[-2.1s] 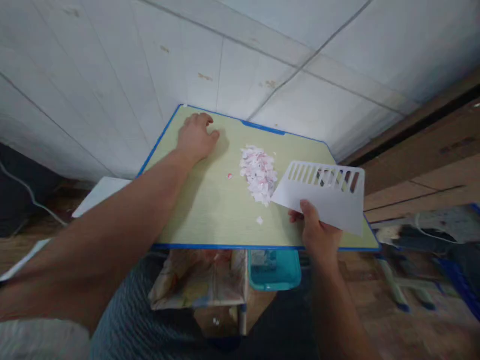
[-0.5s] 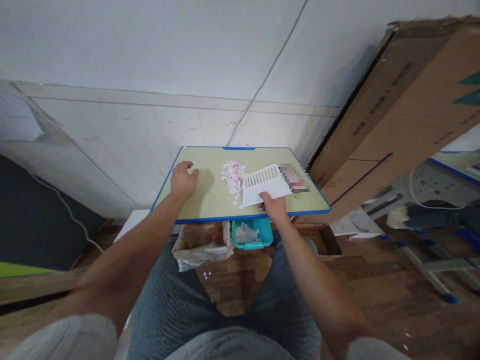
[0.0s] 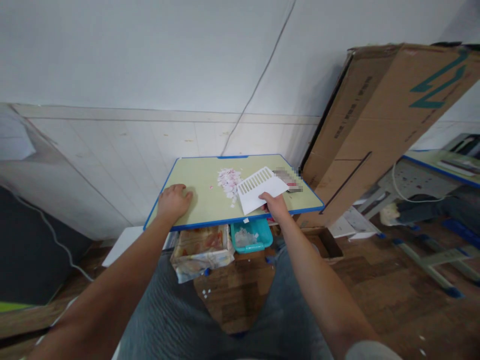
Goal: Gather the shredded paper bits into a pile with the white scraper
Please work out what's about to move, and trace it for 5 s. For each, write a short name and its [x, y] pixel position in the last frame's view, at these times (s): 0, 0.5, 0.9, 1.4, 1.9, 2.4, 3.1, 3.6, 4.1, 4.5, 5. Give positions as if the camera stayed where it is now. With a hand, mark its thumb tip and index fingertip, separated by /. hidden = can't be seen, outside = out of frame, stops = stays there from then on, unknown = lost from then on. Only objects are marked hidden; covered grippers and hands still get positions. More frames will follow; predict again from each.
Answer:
white slotted plastic scraper: [261, 190] [253, 185] [257, 191] [258, 191] [255, 180] [258, 184] [255, 188] [255, 189] [257, 182] [254, 181] [256, 185]
right hand: [259, 196]/[261, 195] [245, 194]/[250, 197] [255, 197]/[257, 196] [256, 197]/[259, 196] [248, 189]/[252, 191] [252, 190]/[255, 193] [255, 193]/[257, 193] [255, 193]/[257, 191] [251, 189]/[256, 192] [247, 190]/[253, 193] [252, 192]/[256, 193]

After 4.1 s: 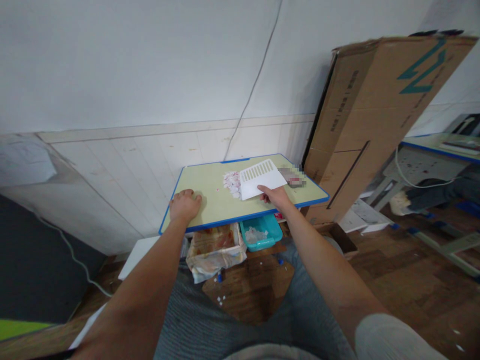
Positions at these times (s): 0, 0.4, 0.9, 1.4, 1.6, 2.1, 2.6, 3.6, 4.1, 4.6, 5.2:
white slotted plastic scraper: [261, 179] [258, 179] [260, 182] [260, 184] [260, 186] [259, 187] [261, 177] [249, 178] [251, 182] [257, 177] [257, 181]
right hand: [256, 186]/[261, 189] [252, 188]/[258, 190] [257, 189]/[261, 190] [259, 189]/[263, 190] [260, 190]/[262, 189] [259, 191]/[261, 189] [254, 184]/[259, 187] [242, 184]/[247, 188] [247, 189]/[254, 191] [250, 183]/[256, 188] [252, 186]/[257, 191]

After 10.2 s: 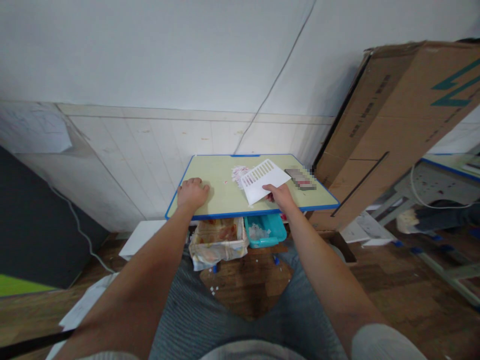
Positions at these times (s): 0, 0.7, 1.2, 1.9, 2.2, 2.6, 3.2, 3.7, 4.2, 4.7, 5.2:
white slotted plastic scraper: [265, 181] [267, 174] [266, 179] [267, 182] [268, 183] [273, 171] [268, 173] [267, 173] [267, 176] [270, 179] [268, 184]

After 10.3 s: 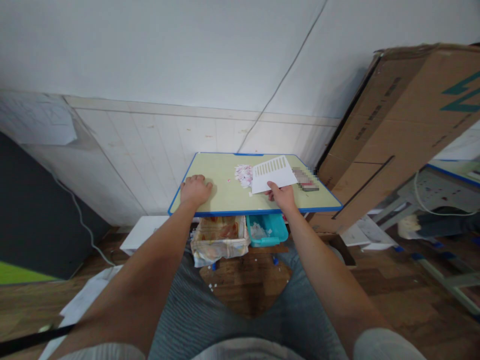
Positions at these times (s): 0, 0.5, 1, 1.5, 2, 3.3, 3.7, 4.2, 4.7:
white slotted plastic scraper: [272, 175] [272, 176] [272, 179] [280, 175] [275, 179] [277, 181] [271, 180] [261, 186] [265, 184]
right hand: [265, 180]/[269, 187] [265, 182]/[269, 188] [269, 184]/[270, 191] [271, 179]/[273, 186] [271, 184]/[272, 188] [276, 185]/[276, 184] [267, 186]/[270, 189] [257, 192]/[259, 195] [263, 190]/[266, 193]

